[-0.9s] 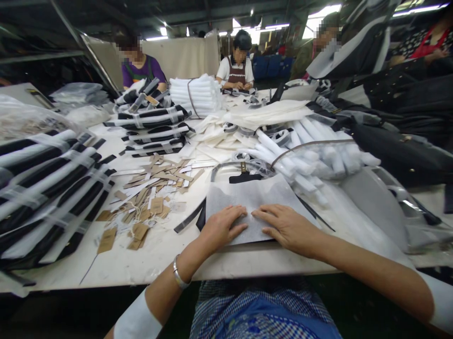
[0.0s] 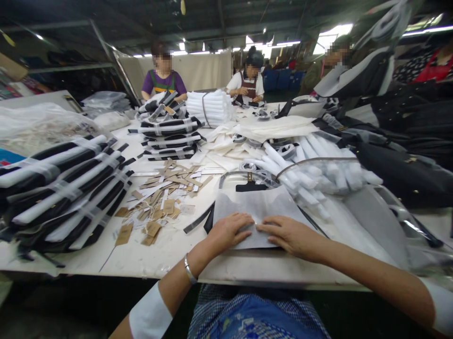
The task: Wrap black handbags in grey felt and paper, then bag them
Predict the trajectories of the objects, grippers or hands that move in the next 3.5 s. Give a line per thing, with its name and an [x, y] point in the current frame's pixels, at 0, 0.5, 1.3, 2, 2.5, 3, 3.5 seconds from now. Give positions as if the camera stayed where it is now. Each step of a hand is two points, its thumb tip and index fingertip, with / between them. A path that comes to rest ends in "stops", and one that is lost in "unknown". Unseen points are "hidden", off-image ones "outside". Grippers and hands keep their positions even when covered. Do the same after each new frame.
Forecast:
grey felt sheet: [256, 218] [256, 212] [252, 193] [249, 183] [252, 194] [253, 197] [256, 212]
left hand: [250, 234]/[254, 223] [249, 230]/[255, 220] [244, 208]/[245, 199] [242, 197]/[240, 199] [246, 198]/[248, 201] [250, 217]/[256, 210] [254, 232]/[258, 211]
right hand: [268, 238]/[256, 230] [265, 233]/[252, 216] [270, 212]/[261, 199] [270, 194]/[264, 195] [265, 201]/[259, 199] [253, 180]/[251, 176] [261, 198]/[252, 196]

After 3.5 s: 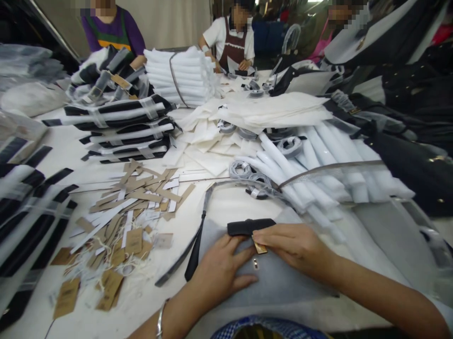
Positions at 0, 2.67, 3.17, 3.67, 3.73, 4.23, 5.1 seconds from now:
grey felt sheet: [262, 273] [255, 282] stops

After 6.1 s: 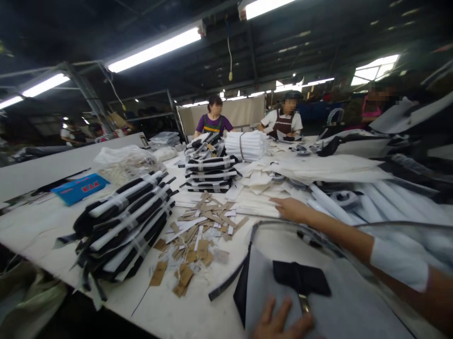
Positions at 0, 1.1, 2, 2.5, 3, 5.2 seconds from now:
grey felt sheet: [308, 306] [308, 306] [308, 306] [308, 306] [308, 306] [317, 311]
flat white foam pad: [258, 205] [302, 318] [314, 315] [311, 314] [308, 313] [319, 321]
white foam roll: hidden [337, 223] [344, 207] [313, 183] outside hidden
left hand: outside outside outside/[328, 333] unknown
right hand: [275, 207]/[268, 201] outside/[317, 324] [338, 210]/[344, 203] [319, 196]/[320, 194] outside outside

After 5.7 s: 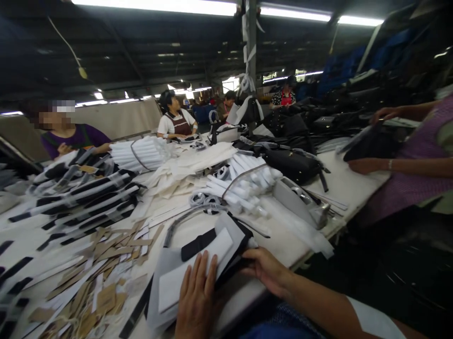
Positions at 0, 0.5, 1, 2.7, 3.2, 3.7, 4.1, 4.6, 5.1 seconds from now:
black handbag: [200, 261] [201, 261] [202, 261] [193, 254] [198, 256] [196, 269] stops
grey felt sheet: [197, 262] [197, 262] [198, 262] [188, 255] [195, 257] [194, 270] stops
flat white foam pad: [195, 268] [194, 267] [195, 267] [186, 259] [197, 259] [196, 274] stops
white foam roll: hidden [234, 256] [235, 255] [219, 247] [223, 261] hidden hidden hidden hidden
translucent paper strip: hidden hidden hidden hidden [254, 314] [254, 314] [205, 218] [201, 216] [219, 236]
left hand: [218, 284]/[215, 259] [206, 278]/[212, 256] [207, 278]/[213, 256] [193, 275]/[199, 246] [207, 270]/[213, 250] [217, 284]/[217, 262] [218, 282]/[220, 262] stops
right hand: [241, 256]/[236, 249] [288, 219]/[282, 217] [290, 217]/[290, 218] unknown

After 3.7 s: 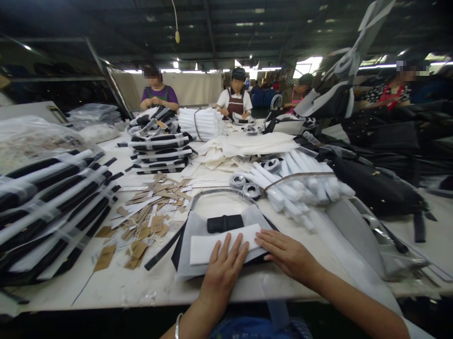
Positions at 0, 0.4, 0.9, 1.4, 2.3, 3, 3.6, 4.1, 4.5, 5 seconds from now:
translucent paper strip: [277, 312] [247, 201] [244, 197] [264, 224] [267, 256] [264, 253] [267, 253] [271, 277] [280, 287] [275, 277]
left hand: [243, 262]/[248, 244] [244, 262]/[251, 246] [243, 260]/[250, 244] [242, 259]/[250, 243] [246, 265]/[262, 248] [241, 267]/[260, 248] [248, 271]/[261, 247] [257, 268]/[261, 245] [253, 261]/[262, 247] [250, 259]/[260, 245]
right hand: [269, 257]/[257, 243] [240, 205]/[244, 204] [239, 198]/[240, 200] [266, 220]/[253, 215] [279, 263]/[261, 251] [240, 223]/[242, 222] [290, 305]/[280, 280] [287, 294]/[274, 289] [292, 294]/[285, 285] [300, 290]/[283, 276]

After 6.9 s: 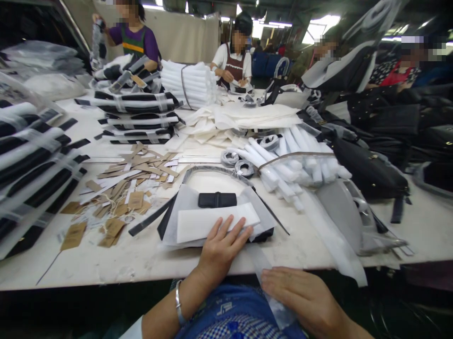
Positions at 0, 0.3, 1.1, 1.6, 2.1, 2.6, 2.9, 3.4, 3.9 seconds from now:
translucent paper strip: [268, 278] [266, 302] [253, 224] [251, 220] [250, 218] [252, 220] stops
piece of clear tape: hidden hidden hidden hidden hidden hidden [377, 219] [397, 221] [434, 270]
left hand: [242, 241]/[252, 229] [238, 239]/[252, 229] [243, 242]/[249, 235] [239, 238]/[248, 226] [244, 238]/[249, 227] [232, 236]/[251, 223] stops
right hand: [283, 299]/[264, 288] [278, 314]/[259, 299] [253, 211]/[246, 211] [242, 208]/[242, 200] [243, 201]/[240, 195] [327, 193]/[324, 187] [371, 210]/[378, 222] [405, 207]/[398, 218] [449, 273]/[434, 275]

